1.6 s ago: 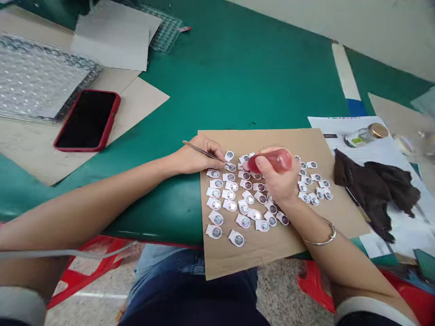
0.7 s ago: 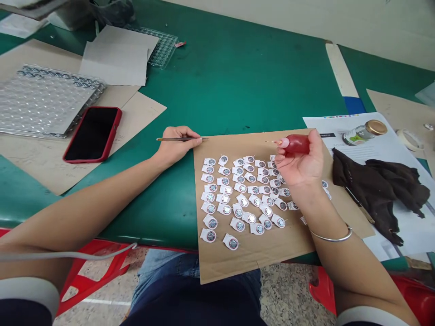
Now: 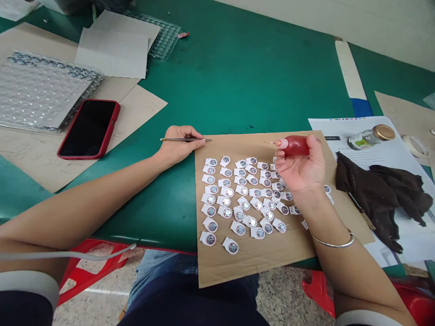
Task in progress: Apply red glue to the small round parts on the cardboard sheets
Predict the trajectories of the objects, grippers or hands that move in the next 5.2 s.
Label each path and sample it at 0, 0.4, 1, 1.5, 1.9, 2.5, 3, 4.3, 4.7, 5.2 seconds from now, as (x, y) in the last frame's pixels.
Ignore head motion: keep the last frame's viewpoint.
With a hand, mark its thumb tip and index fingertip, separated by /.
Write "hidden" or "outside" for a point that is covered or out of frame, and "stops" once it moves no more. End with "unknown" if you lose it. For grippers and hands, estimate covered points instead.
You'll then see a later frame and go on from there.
red glue squeeze bottle: (296, 145) (294, 146) (295, 146) (303, 148) (297, 141) (289, 146) (274, 154) (267, 158) stops
metal tweezers with yellow end: (185, 139) (184, 140) (191, 144) (219, 161) (218, 181) (220, 189) (223, 207) (224, 212) stops
left hand: (208, 142)/(204, 141) (208, 142)/(203, 141) (211, 145)/(209, 144) (238, 163)/(239, 162) (235, 178)/(241, 178) (236, 182)/(236, 185) (239, 186)/(233, 191) stops
right hand: (311, 134)/(293, 141) (309, 135)/(291, 141) (308, 134)/(291, 141) (318, 134)/(299, 142) (305, 120)/(294, 133) (292, 130)/(284, 140) (261, 149)/(266, 149) (252, 154)/(262, 152) (252, 155)/(262, 152) (255, 151)/(266, 149)

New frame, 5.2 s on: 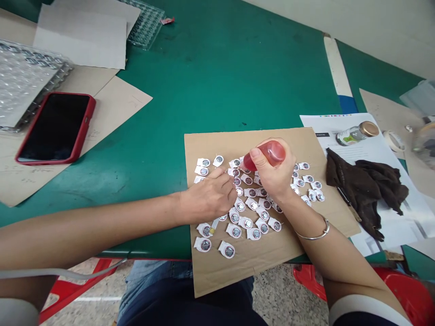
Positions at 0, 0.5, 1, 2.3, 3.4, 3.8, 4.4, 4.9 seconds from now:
red glue squeeze bottle: (264, 156) (266, 156) (266, 161) (275, 170) stops
metal tweezers with yellow end: (218, 216) (218, 215) (218, 213) (215, 191) (215, 189) (214, 188) stops
left hand: (235, 191)/(228, 195) (234, 191)/(228, 193) (233, 191)/(227, 195) (229, 185)/(231, 189) stops
right hand: (250, 151)/(261, 148) (250, 153)/(263, 150) (245, 161)/(258, 155) (258, 166)/(267, 161) (256, 169)/(265, 164) (257, 168)/(266, 163) stops

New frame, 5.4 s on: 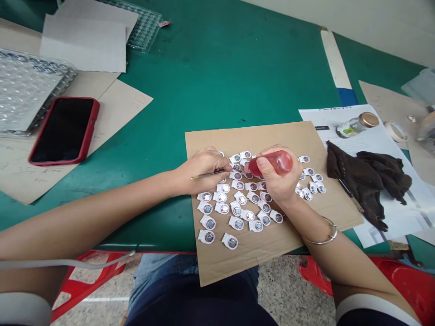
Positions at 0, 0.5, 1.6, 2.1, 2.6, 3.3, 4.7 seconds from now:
red glue squeeze bottle: (271, 164) (268, 164) (272, 164) (323, 126) (298, 114) (311, 113) (286, 121)
metal tweezers with yellow end: (212, 174) (211, 164) (211, 162) (195, 139) (194, 148) (203, 139) (200, 164)
left hand: (228, 174)/(230, 178) (228, 170)/(231, 170) (228, 171)/(231, 170) (221, 143)/(222, 141) (212, 148)/(214, 147) (221, 141)/(222, 140) (217, 165)/(218, 164)
right hand: (257, 160)/(263, 157) (254, 161)/(261, 157) (261, 159)/(267, 154) (333, 110)/(319, 116) (304, 94)/(300, 103) (320, 95)/(315, 105) (297, 104)/(290, 115)

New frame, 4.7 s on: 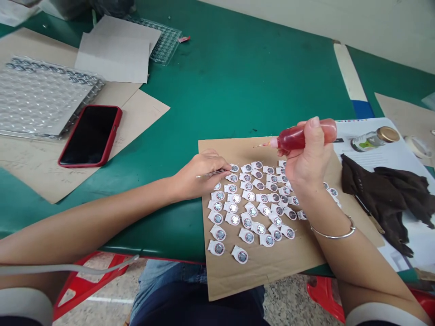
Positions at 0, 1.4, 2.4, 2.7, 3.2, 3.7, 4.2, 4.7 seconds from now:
red glue squeeze bottle: (304, 136) (273, 150) (395, 150) (403, 152) (408, 153) (413, 155) (414, 153) (361, 148)
metal tweezers with yellow end: (213, 173) (214, 204) (233, 164) (231, 162) (236, 167) (233, 167) (242, 146) (224, 117)
left hand: (231, 174)/(231, 174) (230, 189)/(229, 193) (239, 168)/(244, 170) (238, 170)/(237, 168) (246, 180)/(234, 179) (241, 174)/(231, 177) (244, 157)/(235, 160) (230, 126)/(222, 132)
right hand: (317, 120)/(309, 130) (271, 142)/(271, 142) (421, 129)/(378, 141) (425, 128)/(383, 141) (426, 129)/(375, 143) (429, 128)/(375, 147) (429, 131)/(377, 146) (385, 129)/(347, 135)

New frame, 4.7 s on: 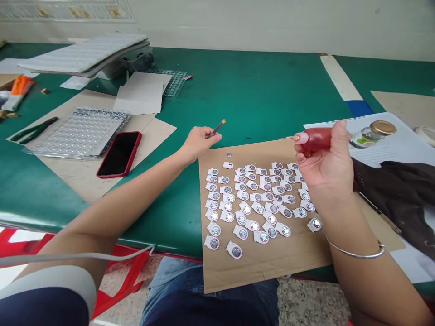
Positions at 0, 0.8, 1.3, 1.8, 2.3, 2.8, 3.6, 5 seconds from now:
red glue squeeze bottle: (319, 139) (307, 125) (367, 169) (369, 175) stops
metal tweezers with yellow end: (216, 129) (208, 151) (208, 152) (210, 154) (212, 157) (208, 152) stops
left hand: (221, 136)/(217, 142) (207, 155)/(208, 157) (207, 155)/(209, 155) (204, 156)/(207, 157) (203, 157)/(209, 160) (201, 155)/(208, 157) (202, 154)/(206, 159) (203, 155)/(204, 161)
right hand: (342, 122)/(317, 131) (317, 116)/(305, 123) (358, 172)/(376, 172) (255, 142)/(261, 147) (227, 155)/(234, 158) (226, 153)/(230, 154) (231, 152)/(227, 154) (231, 164)/(230, 170)

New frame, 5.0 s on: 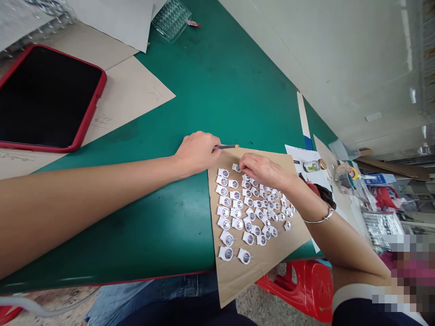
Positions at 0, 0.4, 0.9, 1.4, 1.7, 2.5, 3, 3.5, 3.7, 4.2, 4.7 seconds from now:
metal tweezers with yellow end: (224, 147) (225, 147) (225, 147) (225, 147) (224, 147) (248, 161) (241, 158) (243, 159) (242, 159) stops
small white plastic part: (237, 168) (236, 168) (237, 168) (237, 169) (237, 168) (248, 173) stops
small round metal disc: hidden hidden hidden (238, 169) (239, 169) hidden hidden hidden hidden hidden (249, 173)
left hand: (217, 149)/(213, 157) (217, 149)/(214, 156) (216, 149)/(214, 156) (217, 149)/(213, 156) (217, 148)/(214, 154) (252, 170)/(245, 182) (247, 167)/(244, 178) (246, 168)/(244, 179) (246, 168)/(244, 180) (248, 168)/(244, 180) (244, 171)/(244, 182)
right hand: (246, 168)/(241, 173) (246, 169)/(239, 172) (245, 170)/(238, 172) (246, 166)/(243, 163) (237, 172)/(234, 165) (252, 176)/(241, 170) (250, 173)/(236, 171) (250, 174)/(236, 172) (250, 175)/(236, 173) (250, 175)/(237, 176) (252, 174)/(240, 164)

